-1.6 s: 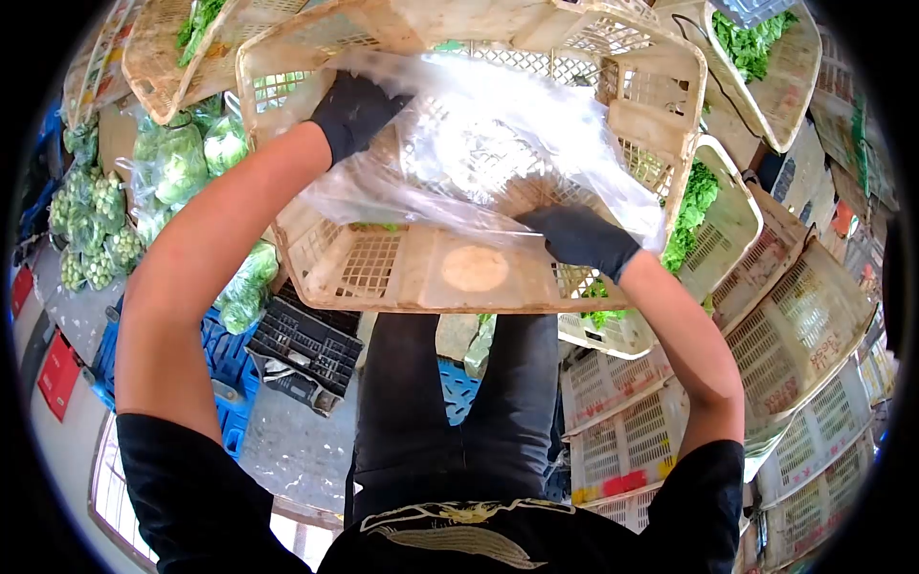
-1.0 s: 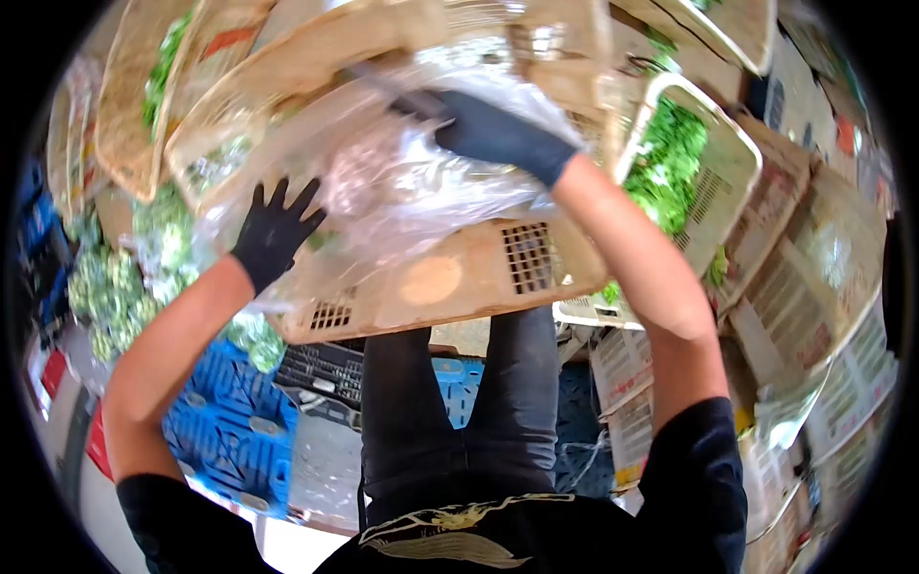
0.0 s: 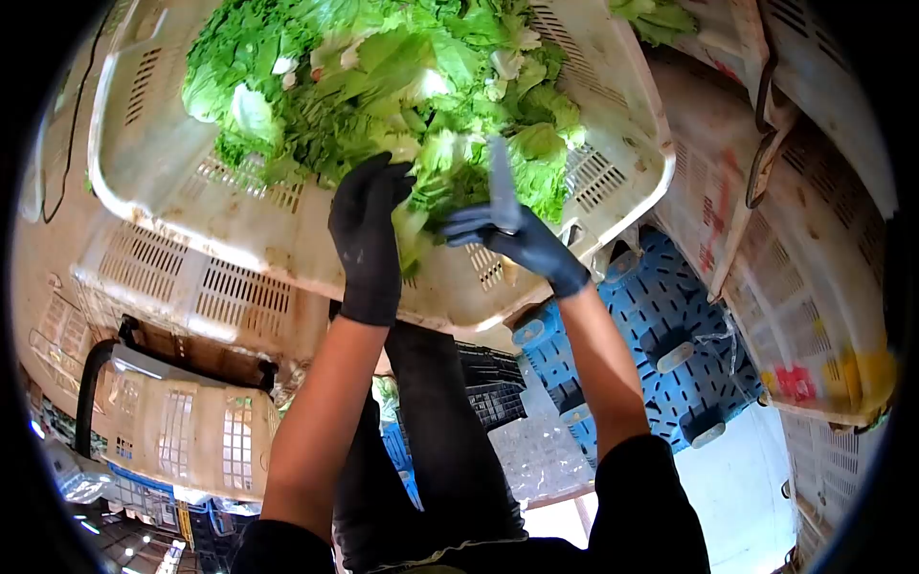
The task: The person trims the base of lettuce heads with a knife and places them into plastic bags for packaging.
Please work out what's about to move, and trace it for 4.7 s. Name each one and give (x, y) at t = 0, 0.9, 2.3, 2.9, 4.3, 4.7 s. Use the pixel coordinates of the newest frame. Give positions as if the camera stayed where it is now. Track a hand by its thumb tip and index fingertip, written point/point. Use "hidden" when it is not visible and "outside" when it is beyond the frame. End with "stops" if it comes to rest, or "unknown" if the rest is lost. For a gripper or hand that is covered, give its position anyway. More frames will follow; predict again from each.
clear plastic bag: hidden hidden (216, 429) outside stops
wooden-handled knife: (503, 194) (533, 203) hidden (544, 206) (481, 229) (470, 206)
bunch of loose lettuce leaves: (438, 187) (470, 192) (197, 464) (191, 528) stops
bunch of lettuce scraps: hidden hidden hidden (281, 285) (405, 203) (364, 188)
left hand: (390, 181)/(394, 164) (458, 210)/(461, 205) (241, 481)/(223, 467) (166, 195)/(133, 101) (408, 223)/(400, 172) (292, 120)/(255, 92)
right hand: (494, 222)/(476, 188) (519, 236)/(524, 193) (209, 487)/(185, 475) (527, 245)/(536, 174) (456, 240)/(477, 205) (444, 216)/(468, 190)

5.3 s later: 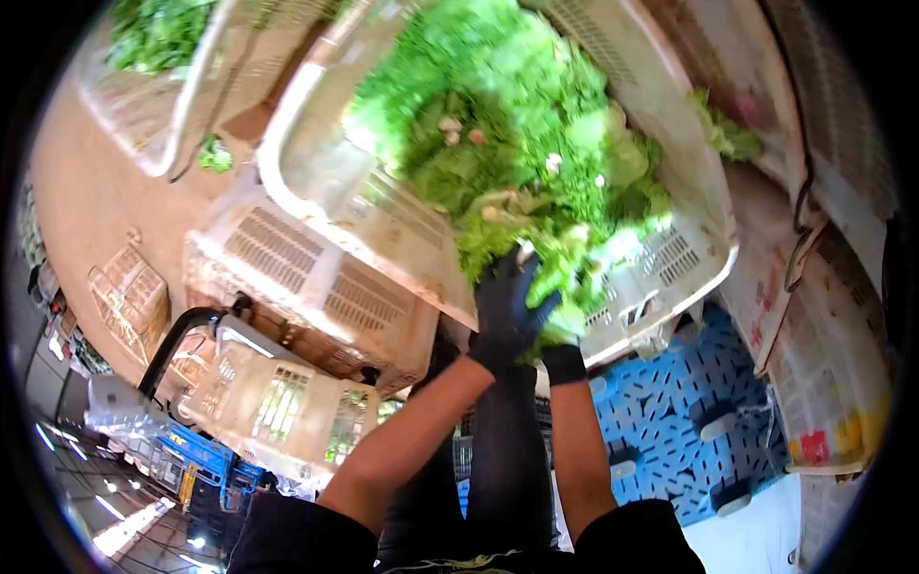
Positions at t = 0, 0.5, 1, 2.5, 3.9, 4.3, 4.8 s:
wooden-handled knife: (444, 184) hidden hidden (592, 311) (562, 236) stops
handful of lettuce leaves: hidden hidden (523, 223) (546, 268) hidden hidden hidden

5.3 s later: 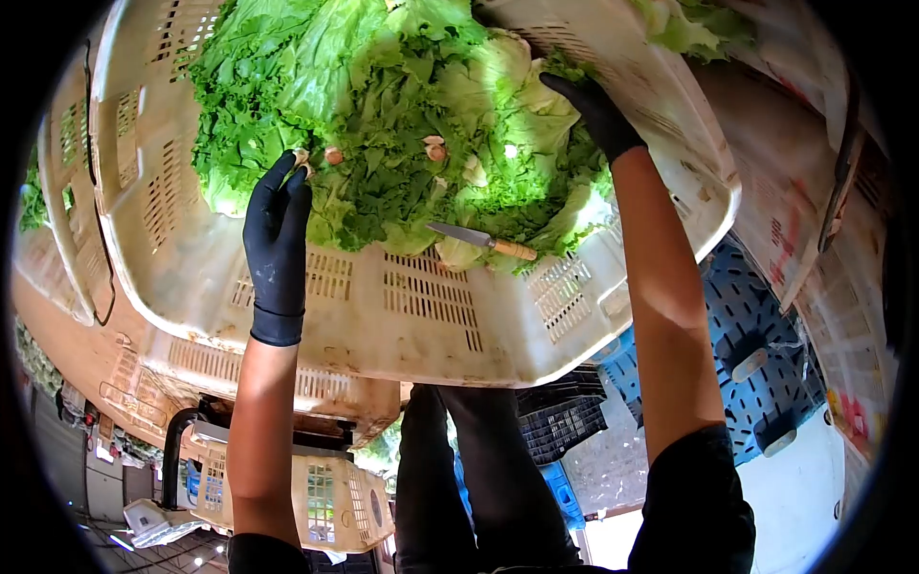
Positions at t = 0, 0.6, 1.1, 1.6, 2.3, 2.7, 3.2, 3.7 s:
wooden-handled knife: (482, 240) (482, 240) (484, 244) (485, 248) outside hidden hidden hidden
lettuce head: (553, 118) (559, 129) (574, 403) (452, 500) outside outside hidden outside
left hand: (302, 188)/(292, 157) (300, 189)/(283, 145) (527, 370)/(589, 232) (459, 452)/(477, 435) outside/(438, 555) outside unknown
right hand: (550, 84)/(548, 72) (565, 124)/(583, 102) (609, 382)/(633, 320) (519, 258)/(528, 237) outside unknown

